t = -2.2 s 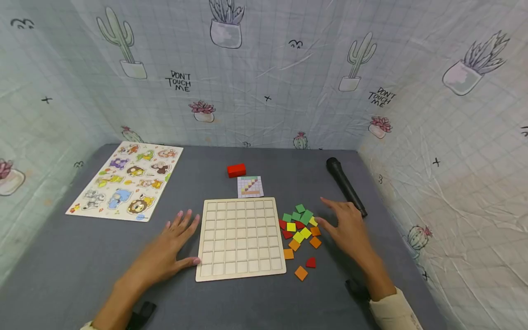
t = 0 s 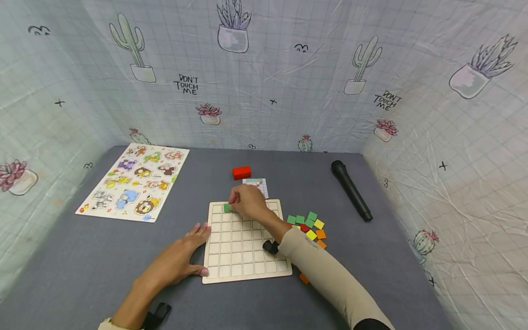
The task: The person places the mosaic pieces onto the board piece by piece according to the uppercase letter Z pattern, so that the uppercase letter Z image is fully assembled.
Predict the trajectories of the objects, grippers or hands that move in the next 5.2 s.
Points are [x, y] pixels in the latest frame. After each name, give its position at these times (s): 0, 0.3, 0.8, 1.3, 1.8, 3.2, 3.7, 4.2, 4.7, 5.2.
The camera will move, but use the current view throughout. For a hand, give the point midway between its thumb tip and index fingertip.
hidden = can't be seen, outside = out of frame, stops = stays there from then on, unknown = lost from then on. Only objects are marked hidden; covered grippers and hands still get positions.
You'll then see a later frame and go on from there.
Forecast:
green square tile: [291, 219] [291, 219] [291, 219] [291, 219] [292, 219] [251, 208] [235, 208] stops
right hand: [229, 207] [226, 207] [232, 207] [267, 210] [293, 217] [249, 207] [234, 207] [238, 209] [260, 207] [289, 212]

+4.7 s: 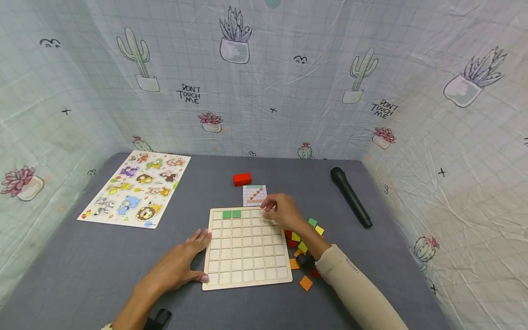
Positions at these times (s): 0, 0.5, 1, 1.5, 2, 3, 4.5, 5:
green square tile: [299, 227] [299, 227] [297, 226] [281, 216] [256, 214] [246, 214] stops
green square tile: [313, 223] [313, 223] [313, 223] [313, 223] [313, 223] [313, 223] [309, 222] [300, 219]
right hand: [260, 213] [289, 218] [297, 228] [282, 216] [255, 214] [252, 213] [308, 222] [297, 218]

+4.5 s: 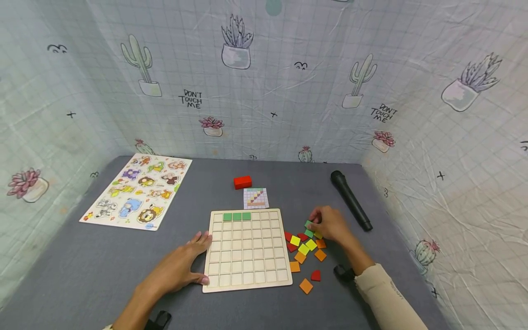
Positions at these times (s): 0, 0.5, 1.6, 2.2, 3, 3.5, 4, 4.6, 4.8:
green square tile: [309, 225] [300, 221] [257, 216] stops
green square tile: [309, 233] [309, 233] [309, 233] [309, 233] [309, 233] [307, 233] [293, 224] [267, 218] [266, 217]
right hand: [308, 225] [297, 220] [256, 214] [259, 216] [301, 229] [304, 234] [291, 225] [267, 217] [265, 216]

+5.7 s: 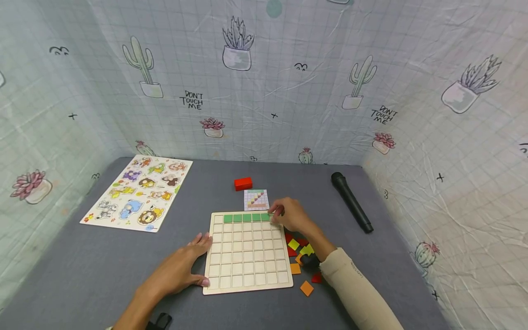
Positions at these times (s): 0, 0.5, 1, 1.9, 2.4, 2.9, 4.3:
red quarter-circle tile: [288, 238] [288, 238] [289, 236] [281, 221] [270, 225] stops
right hand: [269, 218] [286, 234] [286, 238] [277, 225] [267, 223] [266, 224] [292, 247]

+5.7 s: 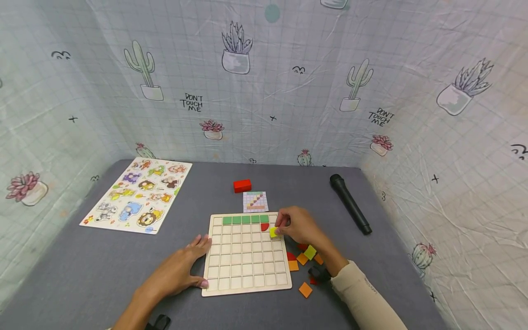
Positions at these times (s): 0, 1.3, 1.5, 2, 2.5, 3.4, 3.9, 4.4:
yellow square tile: [274, 233] [255, 228] stops
red quarter-circle tile: [303, 247] [303, 247] [303, 247] [303, 246] [299, 243] [261, 234] [256, 236] [255, 236]
right hand: [275, 231] [262, 225] [273, 228] [298, 246] [294, 244] [261, 233] [255, 235] [253, 237]

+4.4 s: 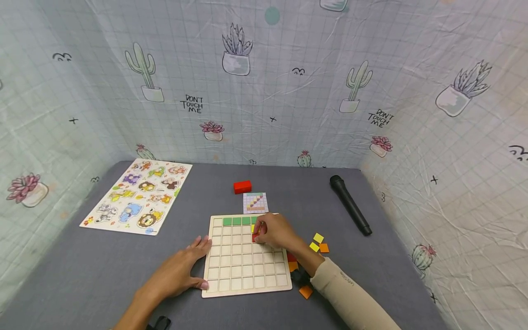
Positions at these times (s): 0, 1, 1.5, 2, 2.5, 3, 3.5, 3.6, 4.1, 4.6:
yellow square tile: [318, 238] [318, 238] [318, 238] [316, 238] [306, 235] [274, 232] [252, 235] [249, 237] stops
right hand: [253, 238] [285, 235] [310, 235] [313, 240] [304, 233] [274, 231] [252, 235] [249, 236] [247, 237] [272, 236]

